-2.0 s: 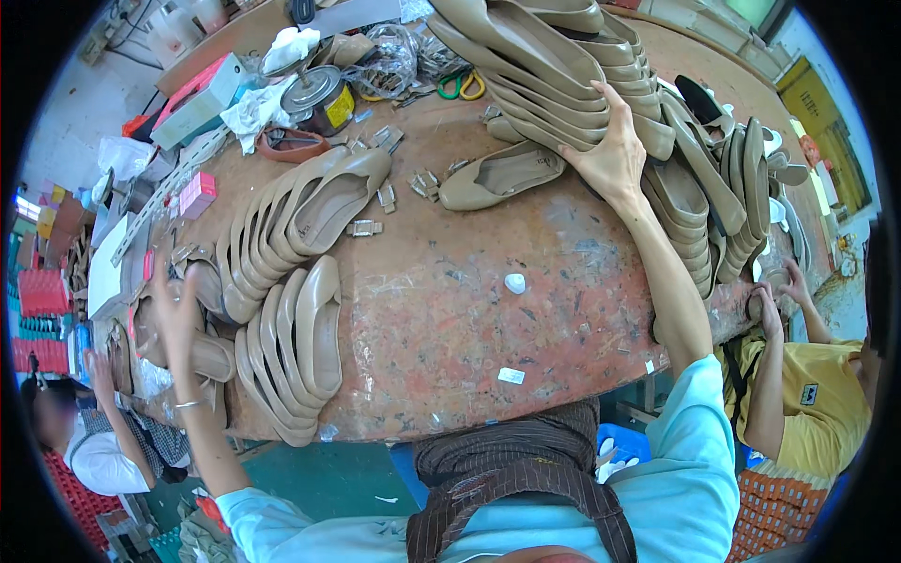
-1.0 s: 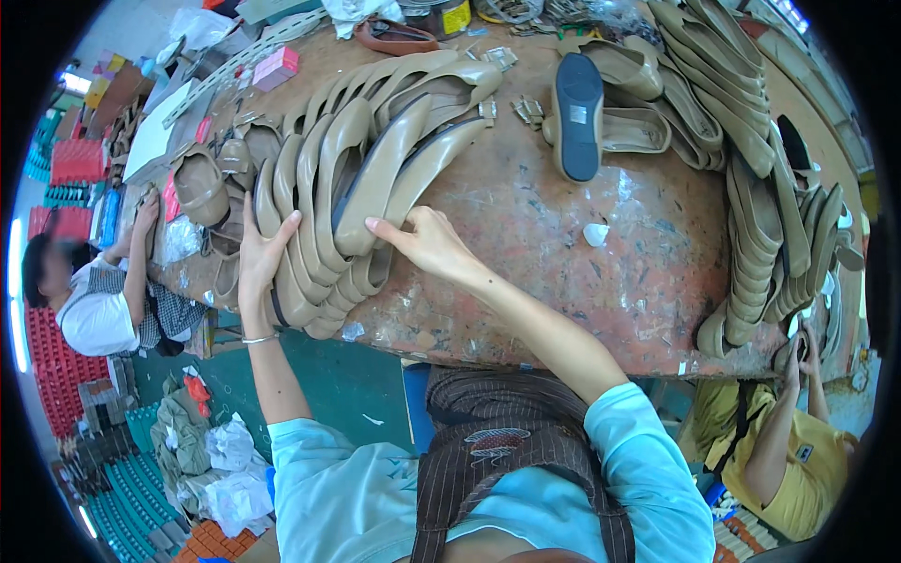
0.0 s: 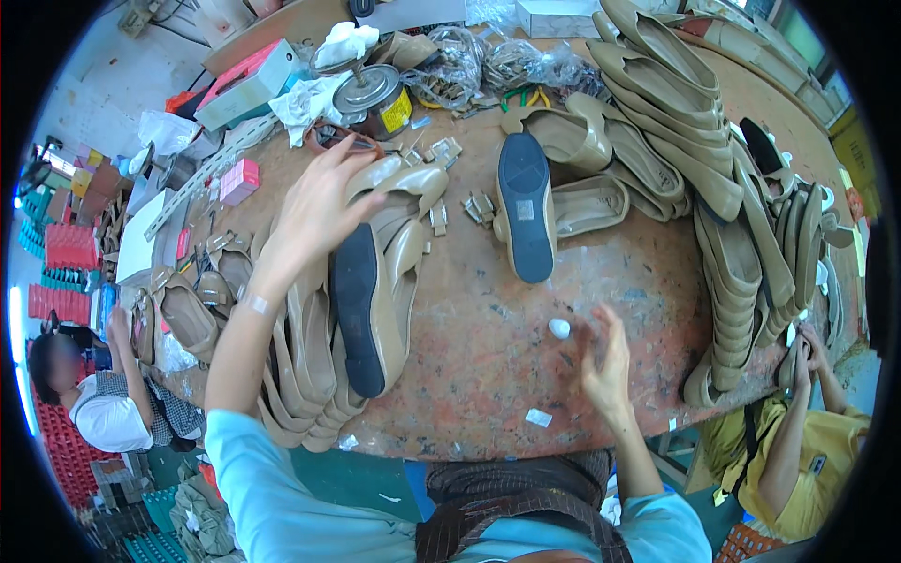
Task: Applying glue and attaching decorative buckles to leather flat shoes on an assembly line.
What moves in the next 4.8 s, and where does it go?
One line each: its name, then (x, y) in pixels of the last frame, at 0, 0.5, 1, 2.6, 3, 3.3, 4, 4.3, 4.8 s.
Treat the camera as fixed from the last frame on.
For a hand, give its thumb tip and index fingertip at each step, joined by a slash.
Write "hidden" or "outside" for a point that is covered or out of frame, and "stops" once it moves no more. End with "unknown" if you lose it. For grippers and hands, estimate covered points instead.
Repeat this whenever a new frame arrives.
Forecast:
clear plastic bag of buckles: (443, 68) (455, 59) (434, 65) (454, 228) (478, 195) (474, 184) (472, 134) (512, 154) hidden
heap of beige strap buckles: hidden hidden hidden (446, 219) (471, 218) (490, 261) (459, 250) stops
small white glue bottle: (559, 328) (559, 328) (559, 328) (551, 337) (553, 337) (556, 336) (554, 338) (560, 334) (579, 371)
beige leather flat shoe: (369, 307) (369, 307) (369, 307) (369, 307) (369, 307) (369, 307) (369, 307) (360, 289) (314, 330)
left hand: (374, 198)/(366, 152) (431, 73)/(432, 66) outside (453, 163)/(432, 130) (472, 117)/(436, 43) (453, 17)/outside (457, 107)/(436, 79) (403, 347)/(376, 287) (317, 342)/(261, 293)
right hand: (594, 352)/(601, 307) (546, 365)/(559, 331) (592, 366)/(582, 320) (548, 344)/(553, 333) unknown

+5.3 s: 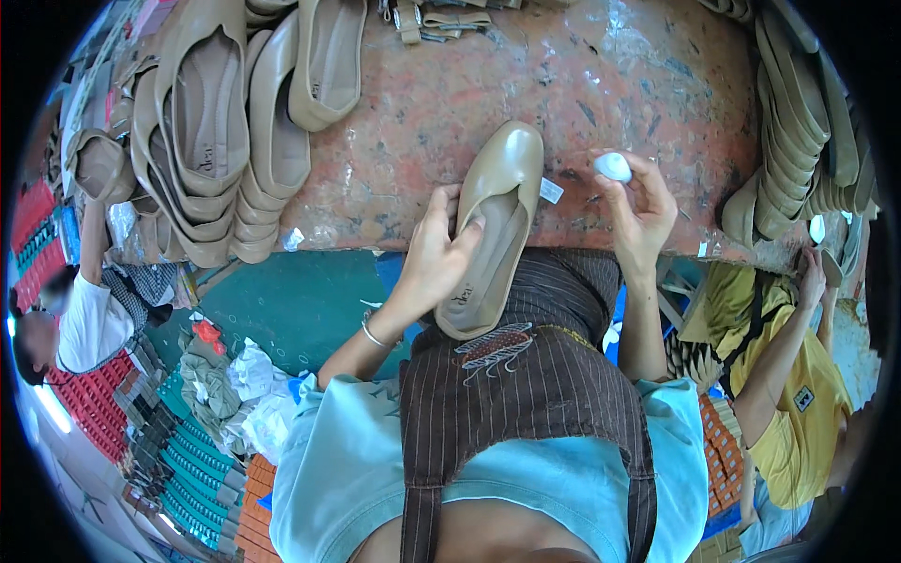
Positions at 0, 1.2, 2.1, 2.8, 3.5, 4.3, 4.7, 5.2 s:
small white glue bottle: (612, 167) (547, 159) (539, 157) (540, 155) (614, 119) (608, 95) stops
beige leather flat shoe: (490, 225) (482, 193) (482, 192) (484, 193) (482, 193) (488, 194) (480, 195) (480, 192)
rhinestone buckle on beige strap: hidden hidden hidden hidden hidden (470, 14) (504, 139) (500, 142)
left hand: (484, 222)/(470, 189) (489, 154)/(495, 151) (515, 172)/(511, 152) (519, 173)/(515, 148) (516, 174)/(506, 145) (514, 171)/(505, 149) (511, 171)/(511, 143) (514, 169)/(513, 142)
right hand: (599, 174)/(607, 154) (549, 171)/(551, 151) (544, 167)/(549, 151) (546, 167)/(551, 152) (608, 133)/(611, 115) (498, 27)/(482, 8) (522, 137)/(522, 131) (514, 141)/(518, 136)

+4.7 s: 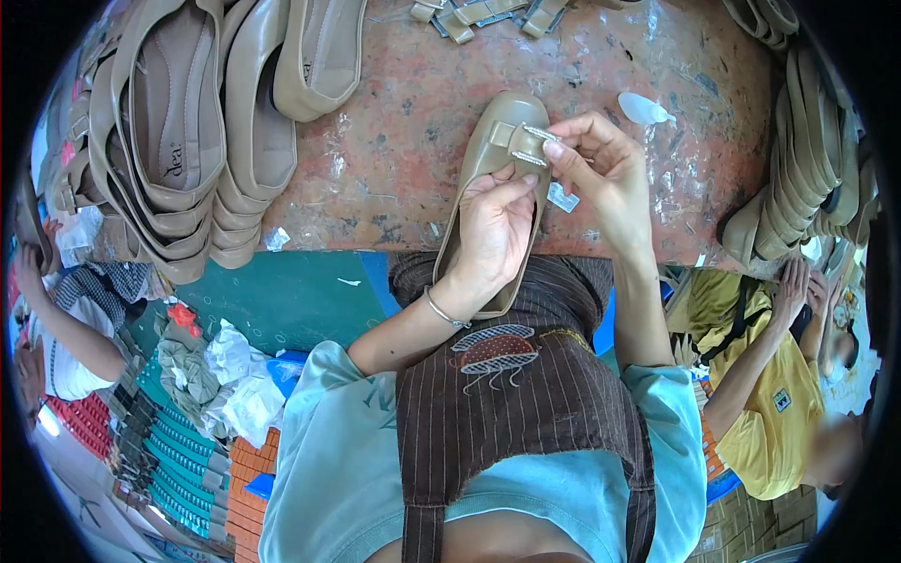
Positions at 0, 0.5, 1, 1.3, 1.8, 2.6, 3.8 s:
small white glue bottle: (643, 108) (643, 108) (643, 108) (643, 108) (643, 108) (642, 111) (539, 170)
beige leather flat shoe: (493, 201) (494, 200) (478, 205) (153, 313) (73, 166) hidden hidden
beige leather flat shoe: (322, 51) (322, 51) (322, 51) (322, 51) (439, 158) (461, 175) (480, 204)
rhinestone buckle on beige strap: (525, 142) (516, 142) (503, 148) (232, 86) hidden hidden hidden
left hand: (526, 174)/(527, 143) (530, 174)/(531, 144) (487, 141)/(508, 128) (98, 299)/(88, 236) unknown
right hand: (546, 143)/(546, 136) (532, 142)/(536, 136) (549, 157)/(565, 130) (434, 117)/(431, 89) (463, 279)/(461, 269) (623, 115)/(640, 103) (545, 182)/(555, 172)

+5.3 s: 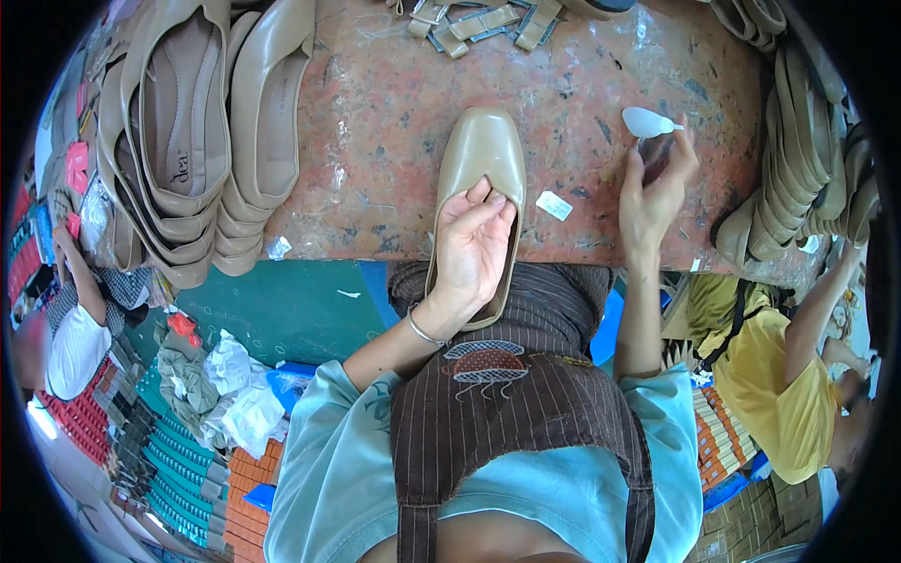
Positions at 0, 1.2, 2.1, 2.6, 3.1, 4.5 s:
small white glue bottle: (648, 122) (648, 122) (648, 122) (648, 122) (648, 122) (552, 163)
beige leather flat shoe: (476, 215) (479, 215) (167, 270) (67, 241) hidden hidden
beige leather flat shoe: (180, 101) (180, 101) (180, 101) (180, 87) (467, 207) (488, 199)
left hand: (492, 198)/(489, 174) (488, 191)/(496, 161) (132, 379)/(114, 340) unknown
right hand: (643, 146)/(668, 133) (517, 151)/(514, 150) (515, 135)/(510, 124) (218, 177)/(223, 155) (566, 268)/(576, 257) (545, 174)/(561, 158)

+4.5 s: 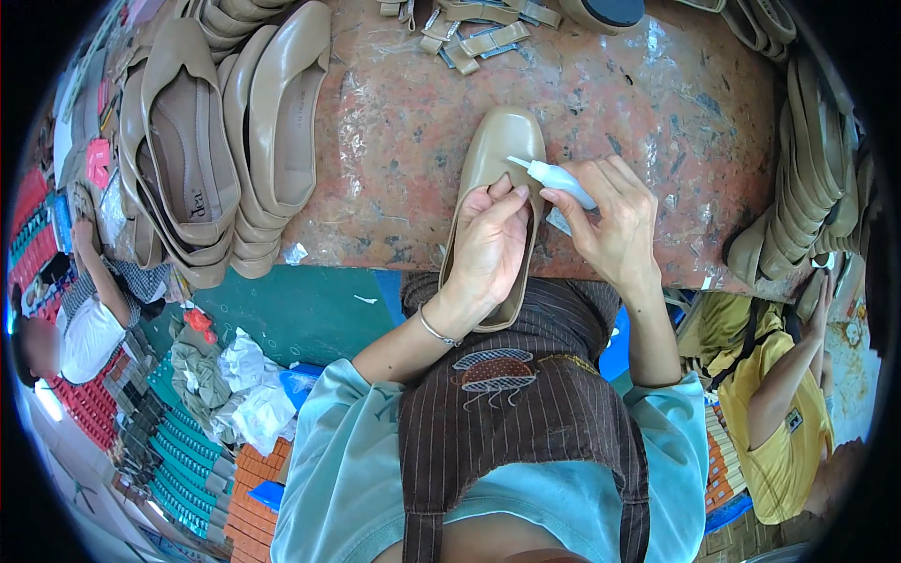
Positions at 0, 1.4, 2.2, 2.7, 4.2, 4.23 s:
small white glue bottle: (558, 180) (665, 153) stops
beige leather flat shoe: (494, 215) (494, 216) (489, 217) (489, 217) (50, 219) (53, 200)
rhinestone buckle on beige strap: (496, 41) (496, 41) (564, 81) (514, 155) hidden hidden
left hand: (519, 189)/(514, 171) (519, 191)/(506, 174) (501, 180)/(507, 166) (480, 175)/(509, 157) unknown
right hand: (551, 191)/(568, 175) (652, 155)/(668, 138) (575, 99)/(567, 86) (538, 157)/(532, 146) (329, 208)/(331, 161) (310, 216)/(312, 164)

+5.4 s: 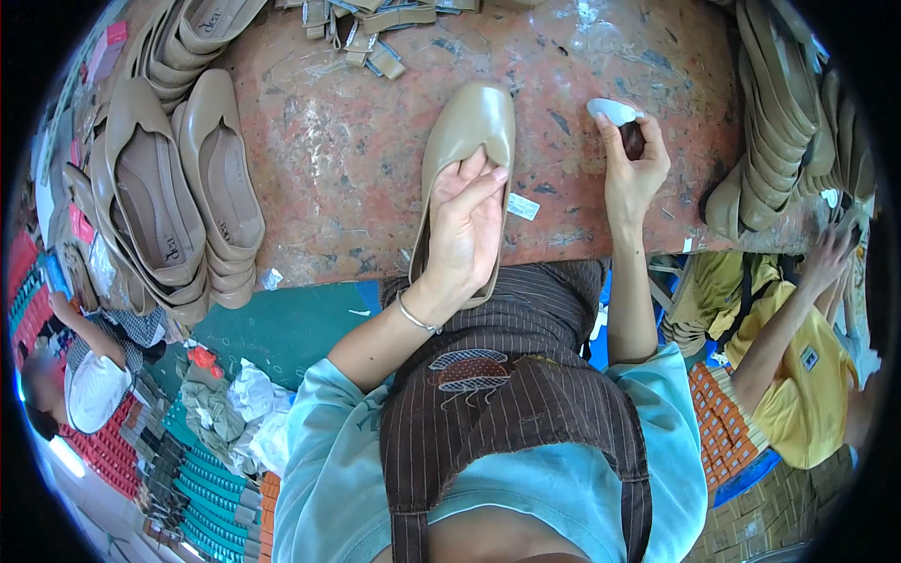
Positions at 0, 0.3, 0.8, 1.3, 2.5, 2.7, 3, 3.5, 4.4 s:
small white glue bottle: (612, 111) (571, 147) (535, 152) (524, 146) (612, 106) stops
beige leather flat shoe: (465, 190) (464, 191) (469, 189) (472, 191) (467, 188) (474, 186) (473, 192) (471, 193) (485, 198)
rhinestone buckle on beige strap: hidden hidden hidden hidden (436, 0) outside (511, 73) (483, 125) (480, 159)
left hand: (496, 173)/(483, 134) (509, 162)/(494, 126) (510, 161)/(498, 121) (511, 155)/(502, 126) (497, 157)/(486, 138) (496, 155)/(484, 147) (491, 163)/(484, 138) (490, 158)/(491, 128) (467, 159)/(480, 132)
right hand: (597, 126)/(622, 106) (564, 153)/(574, 137) (536, 162)/(544, 139) (530, 157)/(537, 136) (489, 44)/(471, 22) outside (537, 81)/(529, 74) (505, 120)/(512, 118) (598, 121)/(609, 95)

